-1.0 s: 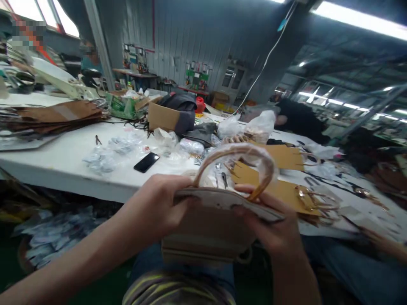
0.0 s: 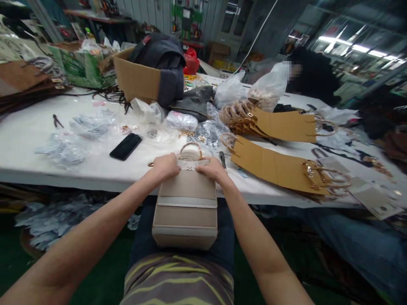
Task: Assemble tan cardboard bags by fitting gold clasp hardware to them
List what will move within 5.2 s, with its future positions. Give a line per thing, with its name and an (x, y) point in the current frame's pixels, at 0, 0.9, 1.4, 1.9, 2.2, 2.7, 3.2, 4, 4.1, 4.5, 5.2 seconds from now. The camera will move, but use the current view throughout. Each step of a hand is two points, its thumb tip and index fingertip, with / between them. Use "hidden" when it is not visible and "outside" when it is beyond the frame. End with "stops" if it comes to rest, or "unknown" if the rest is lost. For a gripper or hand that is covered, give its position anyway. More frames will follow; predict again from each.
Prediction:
tan bag panel with handles and beige lining: (186, 202) (178, 201) stops
small metal clasp plate: hidden hidden hidden hidden hidden hidden (157, 134) (180, 161) stops
left hand: (179, 168)/(173, 161) (170, 164)/(171, 161) (172, 165)/(171, 161) (170, 166)/(171, 161) (171, 165)/(171, 161) (171, 166)/(170, 161) (171, 166)/(170, 161) (171, 165)/(171, 162) stops

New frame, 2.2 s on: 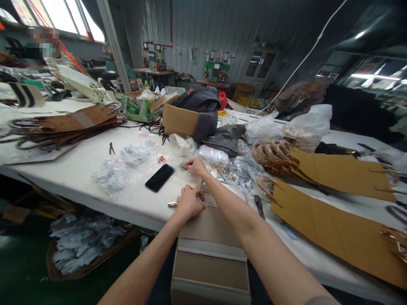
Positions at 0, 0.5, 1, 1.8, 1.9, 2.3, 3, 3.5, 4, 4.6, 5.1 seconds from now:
small metal clasp plate: hidden hidden (190, 168) (214, 203) (213, 203) (211, 201) (212, 203) (212, 203) (212, 203) (211, 203) (210, 206)
right hand: (186, 167)/(185, 166) (185, 171)/(183, 169) (189, 168)/(189, 165) (219, 203)/(215, 201) (218, 203)/(214, 201) (216, 202)/(212, 202) (217, 203)/(212, 202) (216, 203)/(211, 201) (216, 202)/(210, 200) (217, 204)/(211, 206) (213, 208)/(211, 211)

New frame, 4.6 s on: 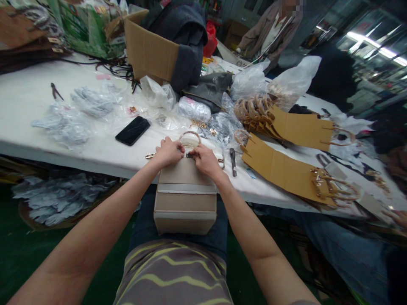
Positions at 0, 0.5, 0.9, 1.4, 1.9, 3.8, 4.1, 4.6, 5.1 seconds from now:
dark metal hand tool: (233, 162) (233, 162) (233, 162) (233, 162) (233, 153) (190, 150) (194, 156) (191, 151) (189, 150)
small metal clasp plate: (189, 154) (188, 157) (189, 156) (189, 157) (189, 155) (190, 165) stops
left hand: (182, 155)/(182, 152) (184, 156)/(183, 153) (186, 157)/(182, 154) (185, 157)/(181, 152) (184, 158)/(184, 151) (185, 163)/(185, 158) stops
right hand: (195, 155)/(189, 157) (191, 158)/(189, 161) (195, 159)/(186, 156) (194, 160)/(185, 162) (230, 155)/(233, 155) (194, 135)/(195, 154) (202, 134)/(203, 154) (199, 126)/(203, 145) (190, 121)/(197, 138)

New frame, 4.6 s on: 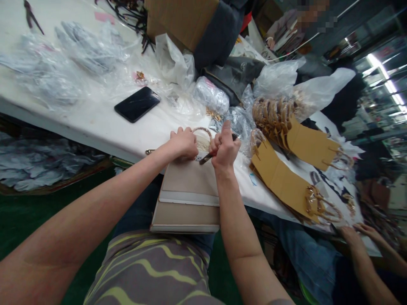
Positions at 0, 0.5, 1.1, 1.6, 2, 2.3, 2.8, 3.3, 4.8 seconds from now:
dark metal hand tool: (218, 150) (214, 147) (217, 156) (217, 156) (213, 152) (202, 147) (212, 155) (215, 146) (225, 157)
right hand: (228, 120)/(224, 143) (216, 110)/(217, 132) (222, 126)/(217, 149) (227, 126)/(216, 148) (225, 122)/(219, 145) (201, 107)/(206, 126) (221, 124)/(215, 146) (223, 109)/(222, 132) (241, 125)/(235, 149)

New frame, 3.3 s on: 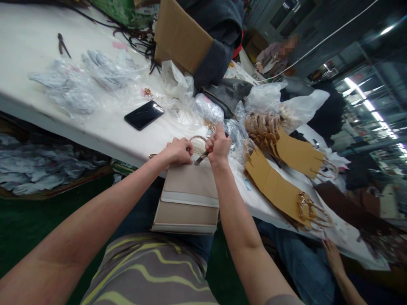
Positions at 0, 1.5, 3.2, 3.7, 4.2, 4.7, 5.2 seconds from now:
dark metal hand tool: (211, 150) (219, 159) (211, 160) (212, 161) (249, 168) (242, 173) (251, 178)
left hand: (189, 162)/(190, 157) (190, 160)/(191, 150) (192, 161)/(190, 153) (192, 161)/(190, 153) (191, 159)/(189, 152) (188, 154)/(187, 144) (184, 155)/(179, 147)
right hand: (217, 119)/(217, 138) (232, 133)/(228, 153) (213, 136)/(207, 153) (218, 138)/(210, 154) (250, 139)/(249, 156) (233, 165)/(234, 166) (216, 162)/(217, 165)

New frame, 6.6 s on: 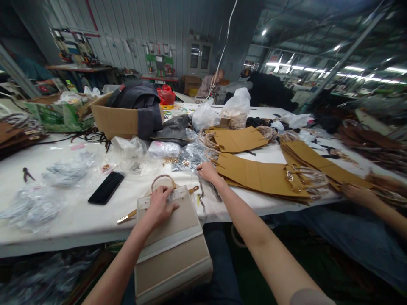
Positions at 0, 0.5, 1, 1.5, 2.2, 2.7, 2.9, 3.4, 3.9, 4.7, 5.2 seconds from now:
small metal fastener: hidden hidden hidden hidden hidden (196, 166) (183, 190) (176, 200) (174, 199) (144, 205) (145, 205)
left hand: (176, 203)/(176, 189) (177, 202)/(175, 188) (178, 203)/(175, 190) (178, 203)/(175, 190) (178, 203)/(175, 190) (178, 202)/(175, 190) (179, 203)/(176, 190) (150, 200)/(149, 194) (145, 205)/(143, 207) stops
right hand: (199, 171)/(195, 171) (199, 167)/(197, 166) (200, 165)/(198, 165) (199, 165)/(197, 164) (200, 171)/(195, 164) (196, 168)/(193, 166) (183, 190)/(181, 188) (177, 199)/(178, 198) (177, 200)/(173, 198) (145, 208)/(146, 206) (147, 206)/(147, 204)

